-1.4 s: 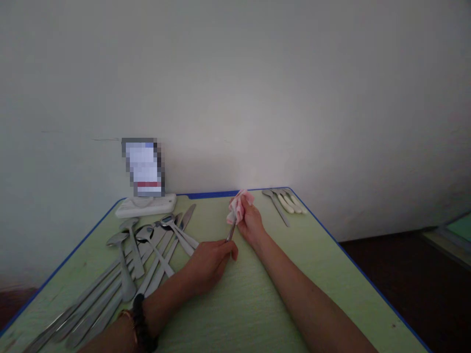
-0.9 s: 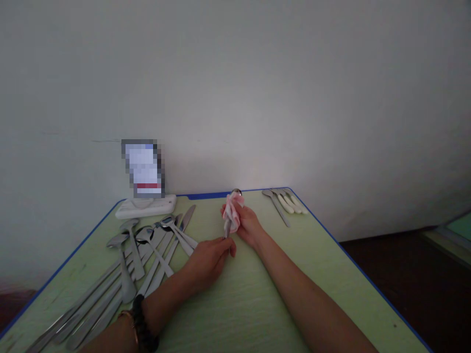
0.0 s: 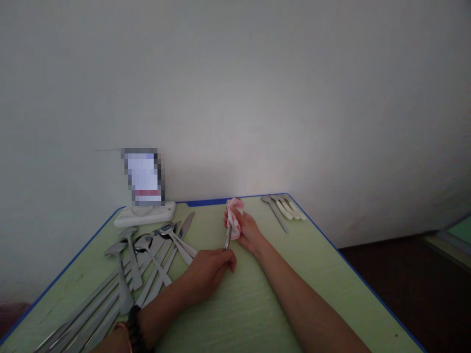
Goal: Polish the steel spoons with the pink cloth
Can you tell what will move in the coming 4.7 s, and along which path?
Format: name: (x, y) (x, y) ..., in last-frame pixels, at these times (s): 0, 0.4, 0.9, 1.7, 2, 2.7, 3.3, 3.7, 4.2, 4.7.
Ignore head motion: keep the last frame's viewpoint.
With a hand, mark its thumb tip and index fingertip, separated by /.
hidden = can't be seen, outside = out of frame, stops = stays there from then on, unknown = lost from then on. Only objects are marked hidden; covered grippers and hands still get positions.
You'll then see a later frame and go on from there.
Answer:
right hand: (231, 204)/(228, 209) (239, 200)/(233, 204) (238, 200)/(232, 204) (232, 203)/(226, 208) stops

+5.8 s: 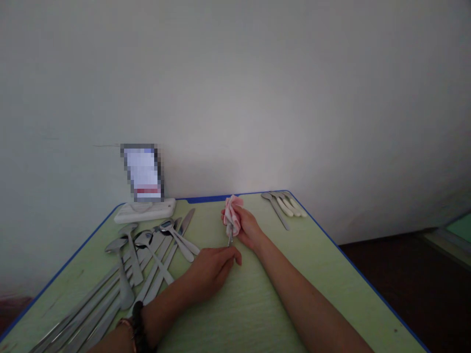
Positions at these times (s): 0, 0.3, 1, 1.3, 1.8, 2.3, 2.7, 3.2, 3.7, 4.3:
steel spoon: (230, 231) (230, 231) (233, 228) (228, 220) (227, 222) (228, 223) (230, 223) (237, 228) (237, 230) (221, 220)
left hand: (232, 258)/(239, 264) (233, 256)/(239, 259) (232, 251)/(238, 246) (223, 239)/(228, 237) (222, 239)/(225, 238) (217, 239)/(224, 228) (216, 236)/(223, 232) (230, 249)/(235, 244) (233, 256)/(242, 250) (201, 229)/(209, 223)
right hand: (231, 203)/(226, 207) (232, 203)/(227, 206) (240, 197)/(235, 196) (243, 194)/(238, 196) (235, 200)/(235, 200) (238, 209)/(240, 206) (238, 207)/(240, 205) (238, 202)/(238, 205) (238, 202)/(239, 204) (232, 204)/(234, 206)

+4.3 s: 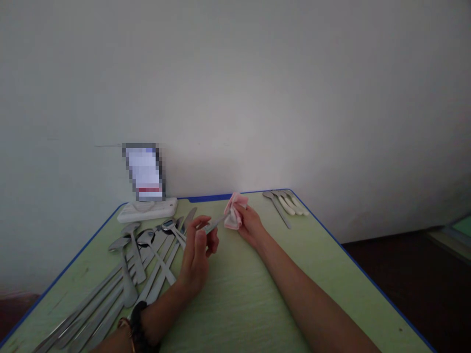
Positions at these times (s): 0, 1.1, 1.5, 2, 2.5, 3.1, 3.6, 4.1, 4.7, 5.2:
steel spoon: (222, 220) (220, 216) (236, 224) (226, 221) (236, 226) (231, 224) (236, 227) (230, 223) (236, 222) (232, 220)
left hand: (201, 228)/(209, 222) (197, 222)/(207, 238) (233, 242)/(228, 264) (229, 238)/(226, 261) (233, 247)/(223, 273) (232, 243)/(223, 267) (236, 253)/(223, 276) (232, 243)/(221, 266) (233, 243)/(225, 268) (233, 235)/(223, 261)
right hand: (233, 204)/(234, 205) (240, 197)/(234, 199) (239, 197)/(236, 202) (228, 204)/(224, 214) (243, 194)/(236, 202) (233, 198)/(229, 208) (241, 195)/(236, 202) (234, 200)/(228, 213) (240, 196)/(236, 206) (234, 200)/(228, 206)

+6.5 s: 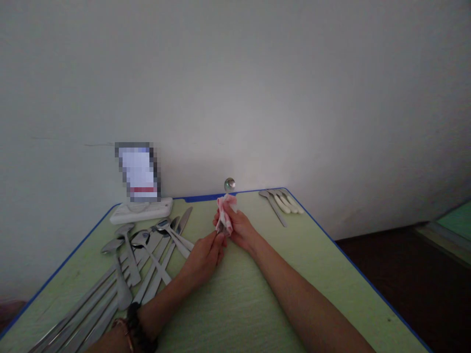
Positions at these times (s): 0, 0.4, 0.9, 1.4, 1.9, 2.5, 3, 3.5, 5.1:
steel spoon: (224, 209) (224, 210) (226, 213) (224, 208) (220, 209) (220, 210) (220, 208) (224, 215) (228, 220)
pink cloth: (226, 212) (225, 212) (225, 212) (221, 209) (216, 208) (215, 212) (216, 213) (225, 206) hidden
right hand: (226, 200)/(218, 210) (224, 201)/(214, 216) (234, 194)/(220, 205) (226, 203)/(224, 208) (219, 208)/(216, 211) (214, 213)/(213, 215) (216, 214)/(214, 216) (225, 201)/(222, 204) unknown

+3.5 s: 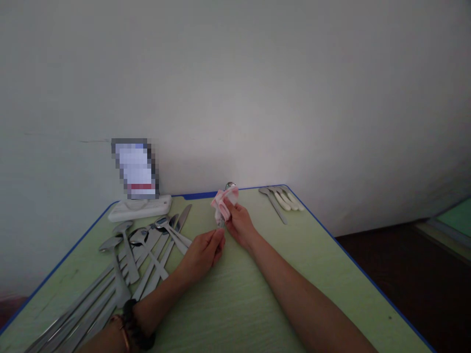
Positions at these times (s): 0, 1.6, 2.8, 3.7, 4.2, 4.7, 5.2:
pink cloth: (224, 203) hidden (233, 204) (233, 205) (238, 203) (220, 211) (229, 208)
left hand: (224, 229)/(220, 251) (224, 232)/(227, 246) (224, 232)/(229, 246) (223, 230)/(229, 243) (223, 231)/(231, 248) (221, 231)/(223, 250) (225, 244)/(222, 247)

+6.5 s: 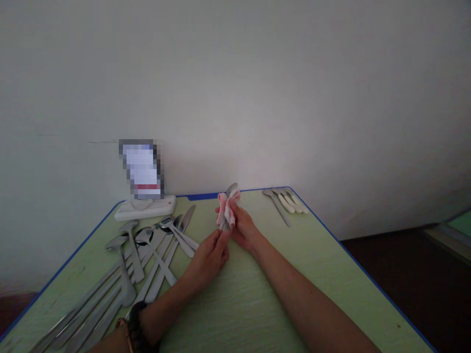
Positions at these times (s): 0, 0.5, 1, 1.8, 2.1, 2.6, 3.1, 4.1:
steel spoon: (227, 210) (231, 214) (228, 211) (224, 199) (223, 200) (228, 220) (229, 223) (224, 217)
pink cloth: (227, 209) (232, 209) (231, 211) (226, 212) (224, 213) (230, 208) (236, 208) (240, 203)
left hand: (229, 230)/(226, 248) (232, 232)/(228, 253) (229, 231)/(226, 251) (225, 226)/(225, 242) (225, 225)/(225, 239) (234, 239)/(231, 256) (234, 239)/(232, 255) (227, 232)/(230, 222)
right hand: (232, 196)/(220, 203) (235, 195)/(226, 199) (229, 202)/(225, 209) (222, 206)/(217, 213) (220, 207)/(215, 213) (229, 199)/(224, 205) (235, 195)/(230, 200) (245, 196)/(240, 191)

